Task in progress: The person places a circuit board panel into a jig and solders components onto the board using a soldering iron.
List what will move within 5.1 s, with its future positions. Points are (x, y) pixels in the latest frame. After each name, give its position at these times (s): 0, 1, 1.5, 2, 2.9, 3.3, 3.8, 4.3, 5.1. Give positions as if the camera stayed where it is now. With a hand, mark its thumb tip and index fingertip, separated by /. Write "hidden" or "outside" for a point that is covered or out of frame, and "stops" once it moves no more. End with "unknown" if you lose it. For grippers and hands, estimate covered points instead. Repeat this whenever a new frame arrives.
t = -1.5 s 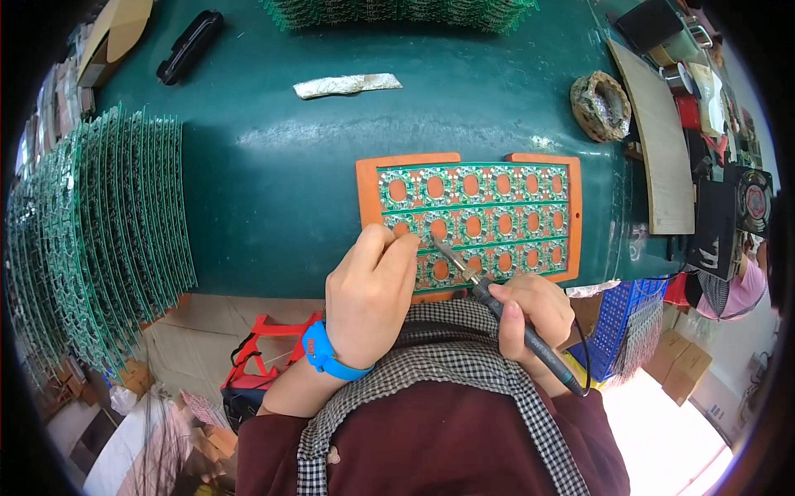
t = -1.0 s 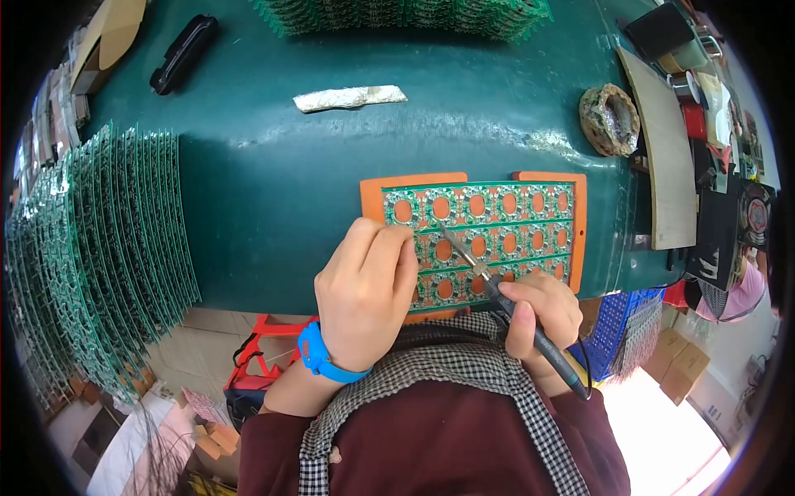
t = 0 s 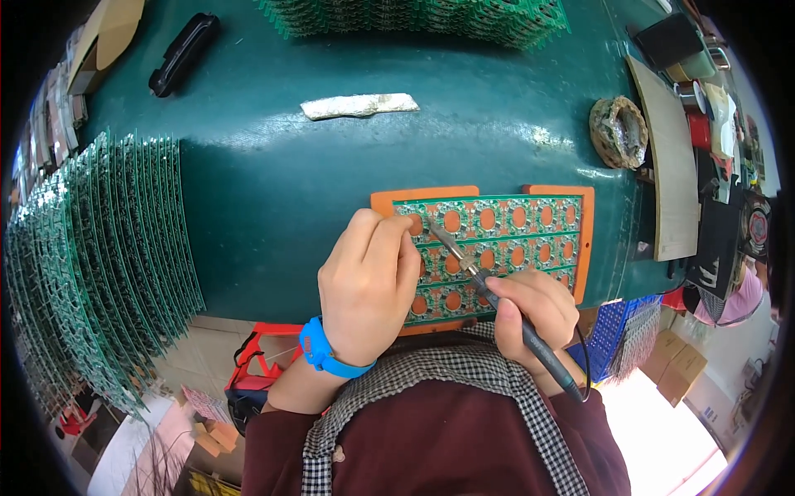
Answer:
soldering iron with dark grey handle: (502, 306) (505, 362) (495, 375) (480, 378) (482, 349) (478, 347) (486, 312) (578, 309) (609, 247)
thin solder wire: (420, 221) (418, 285) (416, 299) (403, 306) (390, 274) (403, 274) (396, 232) hidden hidden
green circuit board panel: (487, 258) (487, 258) (487, 258) (487, 258) (487, 258) (487, 258) (487, 258) (487, 258) (511, 259)
left hand: (400, 238)/(404, 225) (396, 295)/(401, 288) (399, 312)/(402, 306) (390, 315)/(388, 311) (377, 286)/(376, 280) (383, 282)/(383, 275) (380, 243)/(380, 235) (378, 257)/(377, 250) (428, 277)/(412, 281)
right hand: (494, 297)/(495, 280) (502, 353)/(499, 344) (493, 366)/(489, 360) (475, 361)/(469, 355) (476, 341)/(472, 328) (471, 339)/(469, 326) (474, 303)/(475, 286) (581, 295)/(581, 276) (602, 218)/(612, 200)

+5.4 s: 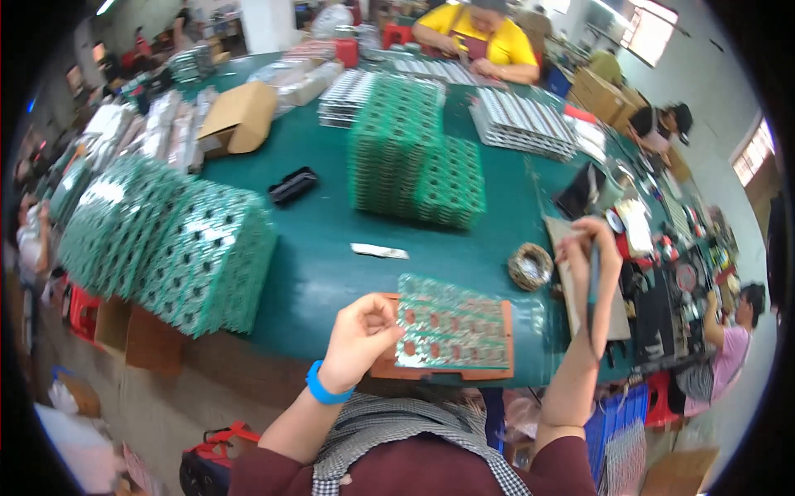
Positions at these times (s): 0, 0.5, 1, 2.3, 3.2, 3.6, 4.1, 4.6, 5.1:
soldering iron with dark grey handle: (594, 260) (479, 134) (503, 118) (512, 375) (609, 377) (620, 346) (615, 377) (545, 334) (549, 351)
green circuit board panel: (452, 326) (191, 242) (194, 249) (205, 242) stops
green circuit board panel: (400, 112) (400, 112) (432, 88) (452, 336) (447, 344) stops
grey-beige wooden board: (581, 283) (581, 283) (581, 283) (581, 283) (581, 283) (598, 280) (495, 348) (452, 340) (461, 341)
left hand: (405, 328)/(394, 320) (179, 298)/(171, 316) (181, 308)/(181, 325) (354, 344)/(361, 328) (366, 354)/(364, 333) (384, 348)/(384, 327) (368, 330)/(389, 320) (369, 331)/(357, 313) (384, 324)/(376, 307)
right hand: (570, 237)/(573, 226) (451, 129)/(466, 121) (471, 107)/(488, 100) (509, 384)/(507, 377) (609, 344)/(616, 354) (618, 332)/(626, 342) (594, 369)/(603, 362) (532, 336)/(532, 330) (542, 346)/(545, 342)

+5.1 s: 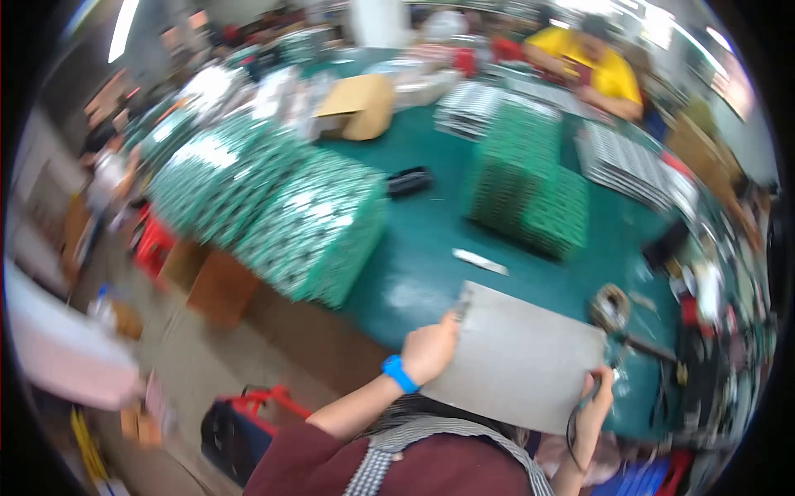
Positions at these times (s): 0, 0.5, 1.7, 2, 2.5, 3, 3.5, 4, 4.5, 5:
soldering iron with dark grey handle: (596, 384) (641, 481) (596, 394) (593, 389) (593, 392) (588, 408) (589, 421) (576, 433) stops
thin solder wire: hidden hidden hidden (558, 347) (557, 348) (553, 368) (551, 379) (548, 390) (539, 391) (536, 393)
grey-beige wooden board: (519, 360) (649, 392) (649, 334) stops
left hand: (453, 329)/(449, 312) (404, 301)/(414, 295) (543, 352)/(555, 342) (542, 354)/(554, 344) (540, 356)/(555, 344) (534, 377)/(548, 364) (532, 382)/(547, 371) (530, 397)/(543, 387) (525, 397)/(535, 389) (523, 397)/(532, 390)
right hand: (591, 378)/(595, 375) (647, 456)/(654, 461) (596, 387)/(596, 382) (590, 384)/(591, 378) (593, 387)/(594, 381) (588, 402)/(586, 396) (590, 415)/(586, 412) (580, 426)/(576, 422) (573, 430)/(568, 426) (573, 427)/(569, 423)

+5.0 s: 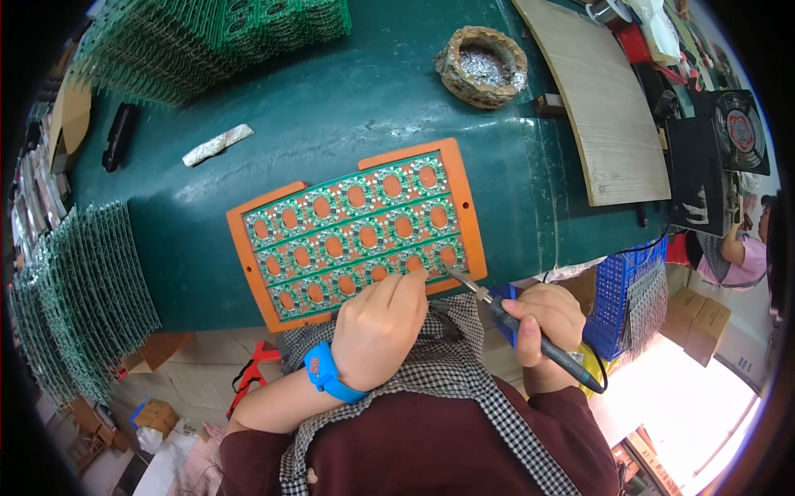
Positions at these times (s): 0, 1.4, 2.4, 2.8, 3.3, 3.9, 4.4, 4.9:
soldering iron with dark grey handle: (522, 327) (514, 256) (508, 287) (508, 306) (508, 331) (499, 318) (496, 291) (479, 267)
thin solder wire: (432, 272) (413, 193) (409, 227) (410, 239) (416, 267) (394, 256) (389, 229) (386, 205)
left hand: (415, 287)/(422, 274) (392, 214)/(401, 196) (385, 243)/(393, 226) (390, 261)/(397, 246) (394, 281)/(398, 271) (374, 269)/(376, 262) (370, 250)/(371, 233) (365, 226)/(366, 210)
right hand: (520, 315)/(511, 306) (507, 241)/(501, 228) (507, 275)/(497, 267) (507, 296)/(500, 288) (504, 322)/(496, 313) (497, 307)/(487, 298) (493, 279)/(483, 268) (475, 256)/(469, 240)

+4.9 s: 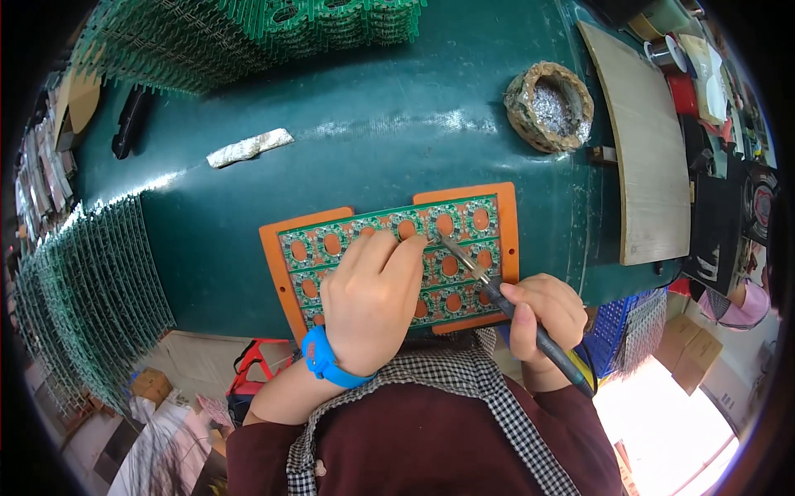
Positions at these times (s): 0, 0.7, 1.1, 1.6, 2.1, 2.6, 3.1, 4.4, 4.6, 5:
soldering iron with dark grey handle: (514, 312) (503, 315) (505, 309) (507, 325) (498, 346) (508, 355) (505, 357) (479, 379) (481, 379) (484, 356)
thin solder wire: (432, 238) (419, 231) (416, 225) (417, 238) (421, 267) (424, 281) (433, 270) (404, 309) (411, 311) (401, 276)
left hand: (408, 255)/(413, 242) (390, 253)/(406, 232) (390, 249)/(405, 228) (394, 260)/(404, 244) (401, 286)/(407, 272) (404, 297)/(408, 287) (416, 285)/(421, 274) (387, 319)/(391, 313) (388, 320)/(391, 317) (385, 293)/(385, 281)
right hand: (512, 301)/(510, 287) (505, 304)/(498, 288) (489, 297)/(494, 280) (504, 313)/(502, 300) (496, 331)/(490, 323) (512, 341)/(506, 329) (504, 343)/(503, 326) (477, 370)/(471, 359) (477, 371)/(472, 360) (481, 344)/(479, 332)

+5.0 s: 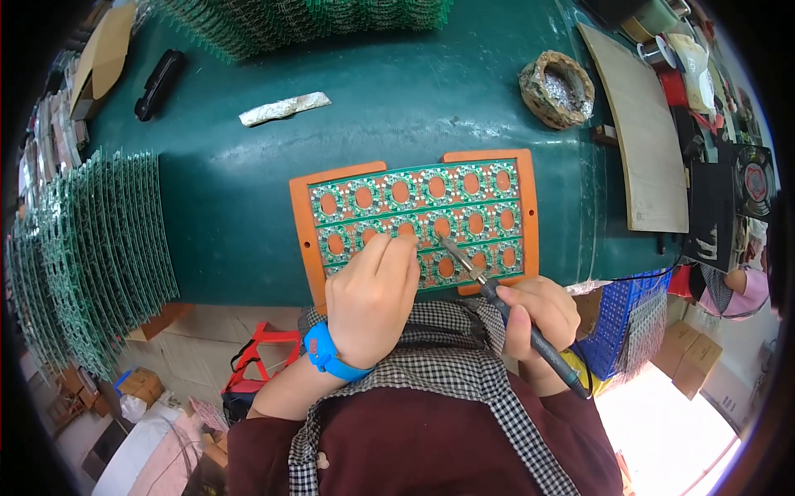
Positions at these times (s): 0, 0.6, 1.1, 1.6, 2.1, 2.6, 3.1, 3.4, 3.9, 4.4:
soldering iron with dark grey handle: (512, 315) (513, 281) (514, 273) (520, 263) (511, 267) (497, 272) (496, 305) (497, 307) (497, 311) (501, 342)
thin solder wire: (426, 237) (419, 202) (417, 196) (421, 196) (401, 189) (407, 194) (409, 230) (410, 228) (415, 230) (417, 263)
left hand: (408, 256)/(411, 241) (403, 224)/(404, 208) (402, 217)/(402, 198) (402, 214)/(407, 197) (379, 206)/(384, 191) (384, 212)/(391, 198) (394, 250)/(396, 232) (391, 249)/(393, 230) (394, 249)/(399, 234) (398, 279)/(401, 266)
right hand: (508, 302)/(505, 289) (507, 269)/(508, 255) (504, 259)/(503, 244) (514, 249)/(512, 238) (505, 254)/(505, 240) (490, 259)/(488, 246) (491, 289)/(487, 284) (489, 291)/(484, 281) (490, 295)/(487, 283) (496, 325)/(490, 315)

